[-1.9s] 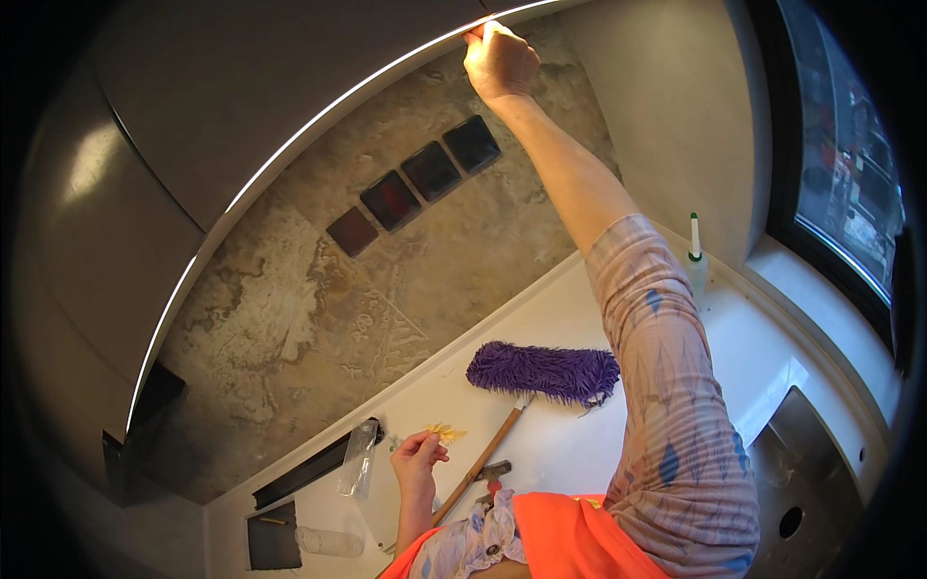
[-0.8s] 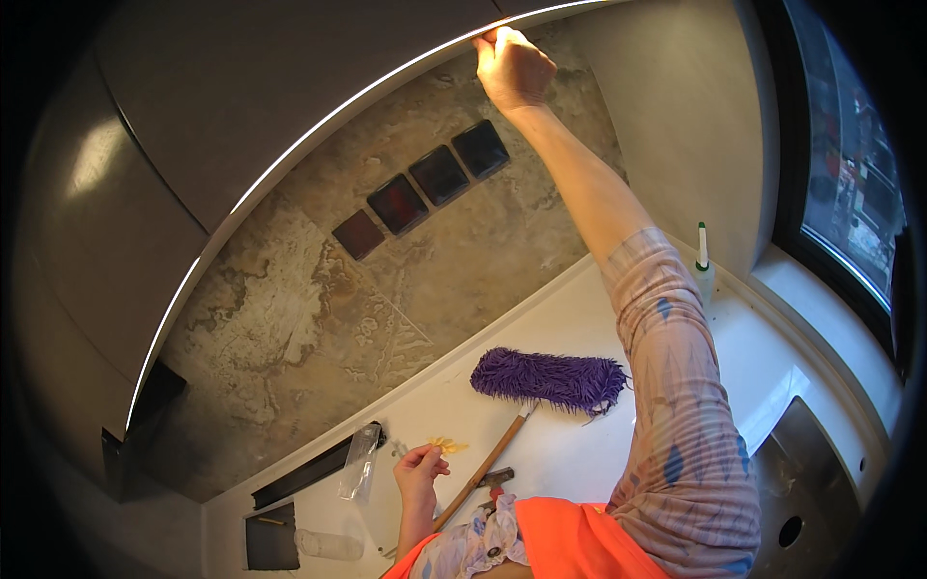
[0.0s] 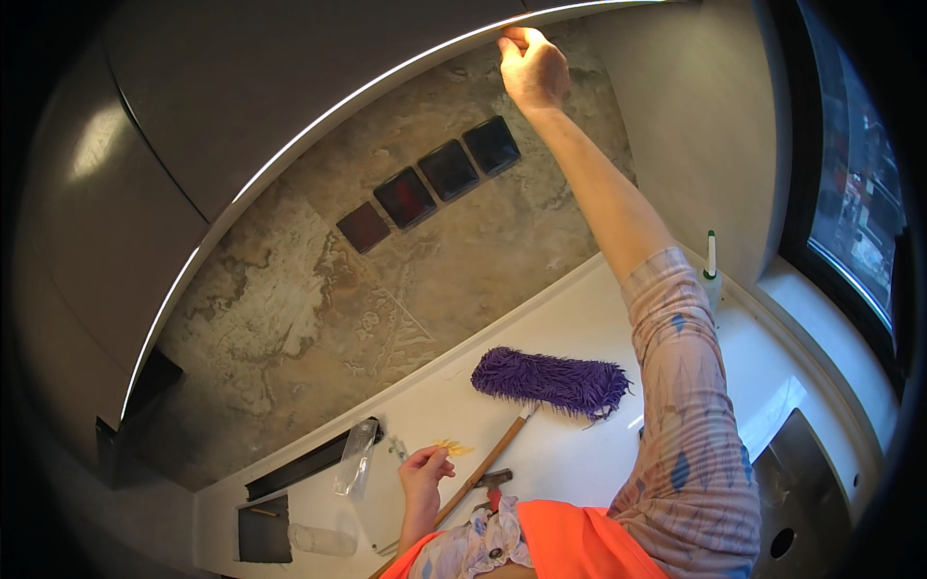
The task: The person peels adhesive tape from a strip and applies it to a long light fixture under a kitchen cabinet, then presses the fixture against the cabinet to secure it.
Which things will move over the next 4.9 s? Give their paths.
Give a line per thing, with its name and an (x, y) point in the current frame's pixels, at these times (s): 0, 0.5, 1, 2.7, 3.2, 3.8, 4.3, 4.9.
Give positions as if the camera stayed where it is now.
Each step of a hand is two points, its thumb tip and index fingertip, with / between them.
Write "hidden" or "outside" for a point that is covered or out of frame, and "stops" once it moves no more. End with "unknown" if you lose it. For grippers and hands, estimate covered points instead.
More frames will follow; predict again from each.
right hand: (502, 39)/(509, 35) (500, 33)/(505, 39) (506, 36)/(514, 44) (513, 30)/(493, 38) (509, 32)/(508, 37) (513, 24)/(502, 35) (549, 51)/(530, 64) (571, 45)/(548, 57)

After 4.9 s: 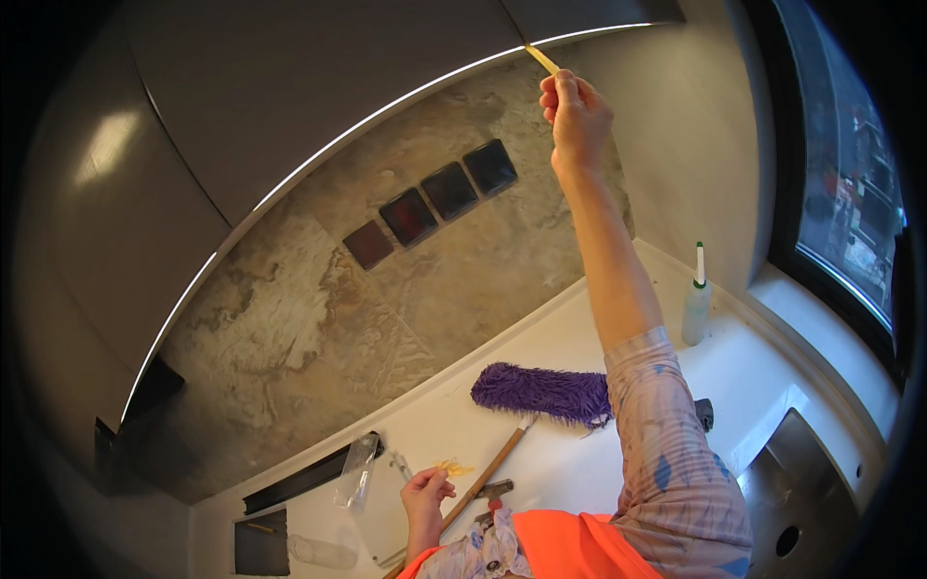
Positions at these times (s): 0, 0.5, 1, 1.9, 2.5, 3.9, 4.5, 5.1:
crumpled bunch of yellow tape scraps: (453, 469) (462, 465) (521, 380) (511, 372) (483, 430) (486, 438) (492, 446) (484, 408)
narrow yellow tape strip: (542, 59) (532, 67) (528, 52) (597, 125) (542, 70) hidden hidden hidden
left hand: (441, 473)/(441, 471) (448, 464)/(449, 463) (498, 381)/(501, 378) (492, 376)/(494, 372) (467, 431)/(470, 430) (472, 438)/(476, 437) (477, 445)/(480, 445) (473, 412)/(479, 409)
right hand: (562, 73)/(542, 85) (596, 146)/(584, 157) (529, 58)/(524, 71) (596, 134)/(584, 131) (538, 68)/(540, 59) (533, 46)/(533, 49) (556, 41)/(553, 46) (486, 393)/(483, 394)

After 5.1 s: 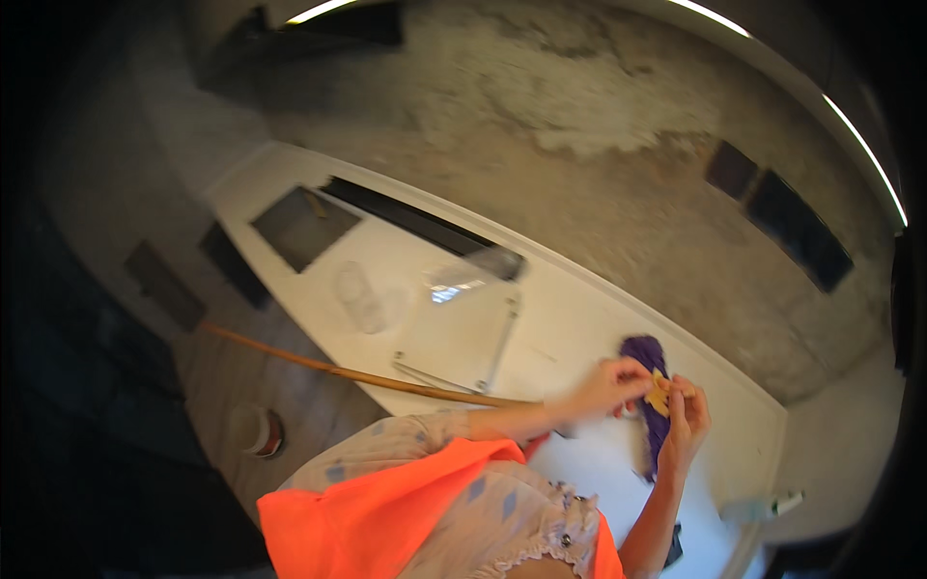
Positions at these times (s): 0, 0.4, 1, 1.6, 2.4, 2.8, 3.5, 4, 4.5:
crumpled bunch of yellow tape scraps: (658, 392) (608, 390) (560, 389) (515, 382) hidden hidden hidden hidden hidden
left hand: (647, 382)/(648, 383) (602, 393)/(604, 391) (536, 389)/(543, 383) (499, 34)/(509, 38) outside outside stops
right hand: (677, 390)/(674, 386) (613, 398)/(617, 395) (552, 392)/(555, 379) (535, 366)/(516, 378) stops

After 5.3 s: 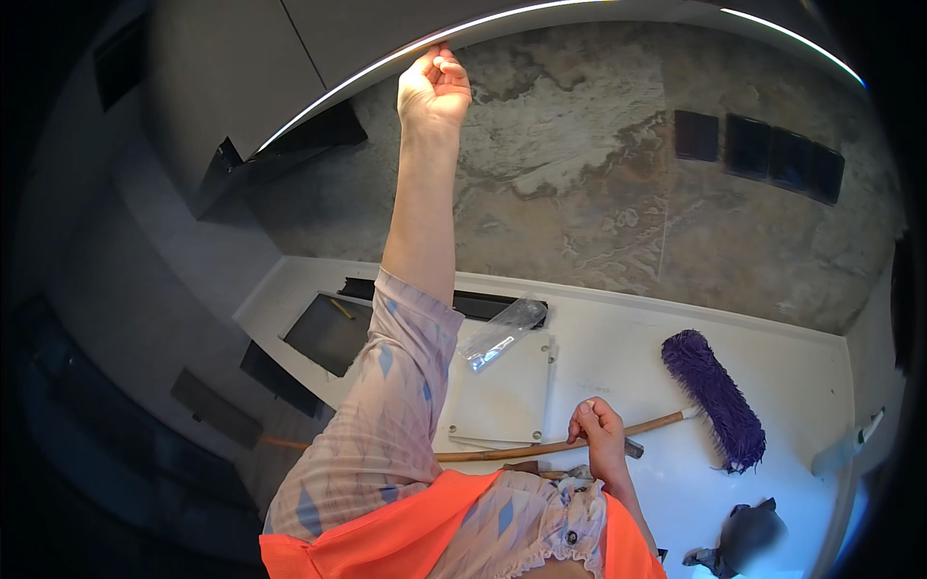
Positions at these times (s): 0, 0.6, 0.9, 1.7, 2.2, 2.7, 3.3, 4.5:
left hand: (428, 50)/(437, 42) (438, 44)/(441, 49) (438, 45)/(440, 50) (437, 46)/(443, 42) (434, 46)/(437, 47) (431, 51)/(444, 44) (429, 58)/(435, 60) (559, 412)/(565, 400)
right hand: (583, 404)/(577, 419) (577, 405)/(571, 419) (577, 404)/(571, 418) (580, 406)/(575, 420) (581, 406)/(576, 420) (576, 406)/(572, 420) (587, 405)/(580, 420) (570, 385)/(561, 386)

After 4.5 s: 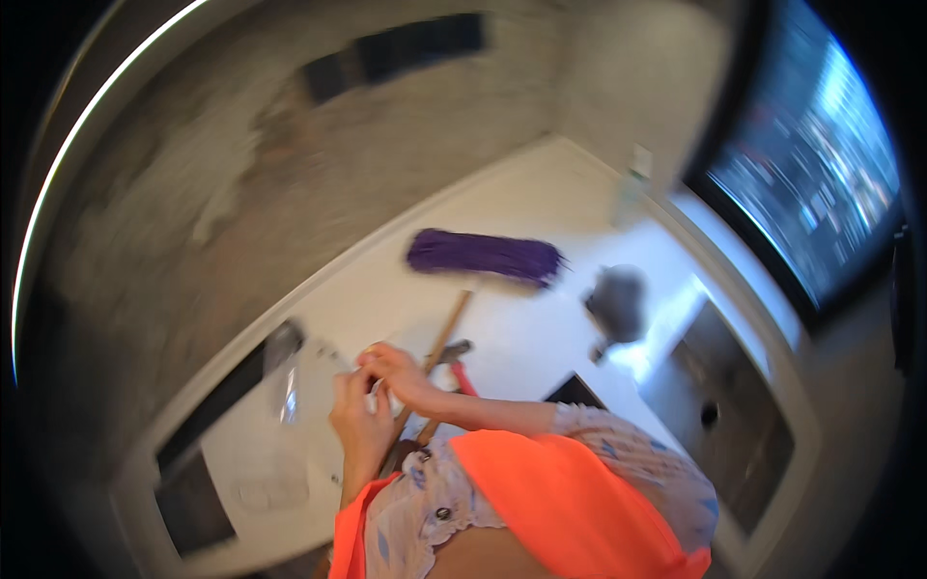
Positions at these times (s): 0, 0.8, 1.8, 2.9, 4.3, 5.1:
crumpled bunch of yellow tape scraps: hidden (496, 373) hidden (258, 552) hidden hidden
left hand: (376, 384)/(370, 372) (503, 381)/(503, 374) (398, 532)/(386, 529) (262, 550)/(257, 545) (265, 485)/(272, 485) (267, 483)/(274, 486)
right hand: (362, 358)/(357, 366) (503, 373)/(495, 388) (393, 516)/(413, 527) (199, 378)/(203, 380) (118, 88)/(121, 88) (155, 48)/(162, 43)

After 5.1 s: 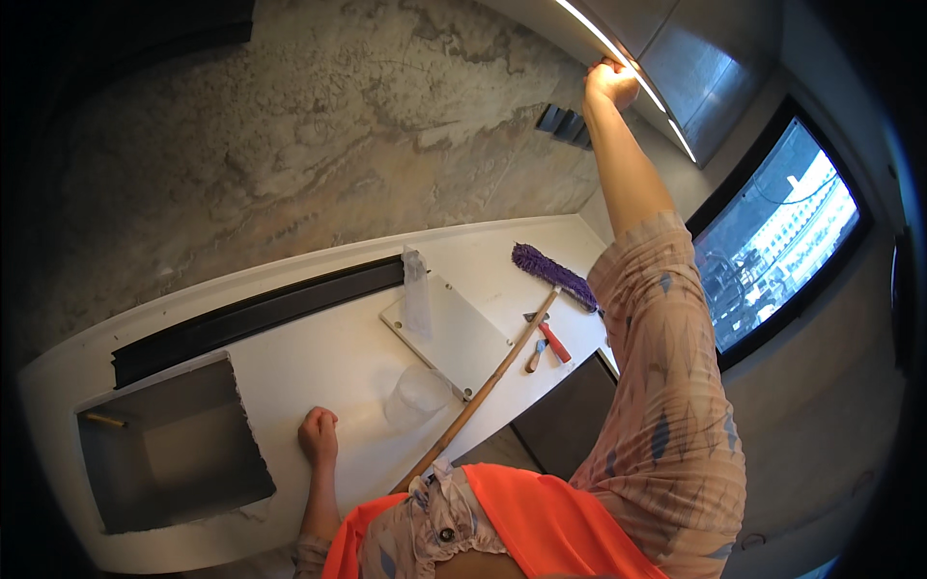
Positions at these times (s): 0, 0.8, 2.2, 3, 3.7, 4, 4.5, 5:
twisted yellow tape strip: hidden hidden (618, 70) (644, 99) (629, 90) stops
glossy gray cabinet door: (702, 61) (702, 61) (702, 61) (702, 61) (702, 61) (684, 78) (699, 81) (770, 157)
left hand: (324, 416)/(331, 421) (325, 415)/(332, 420) (325, 416)/(331, 420) (323, 415)/(330, 420) (314, 414)/(323, 419) (303, 411)/(312, 414) stops
right hand: (603, 57)/(602, 59) (608, 52)/(603, 57) (609, 75)/(610, 80) (649, 100)/(651, 112) (672, 134)/(645, 124) (655, 86)/(635, 79) (666, 96)/(654, 89) (753, 194)/(747, 198)

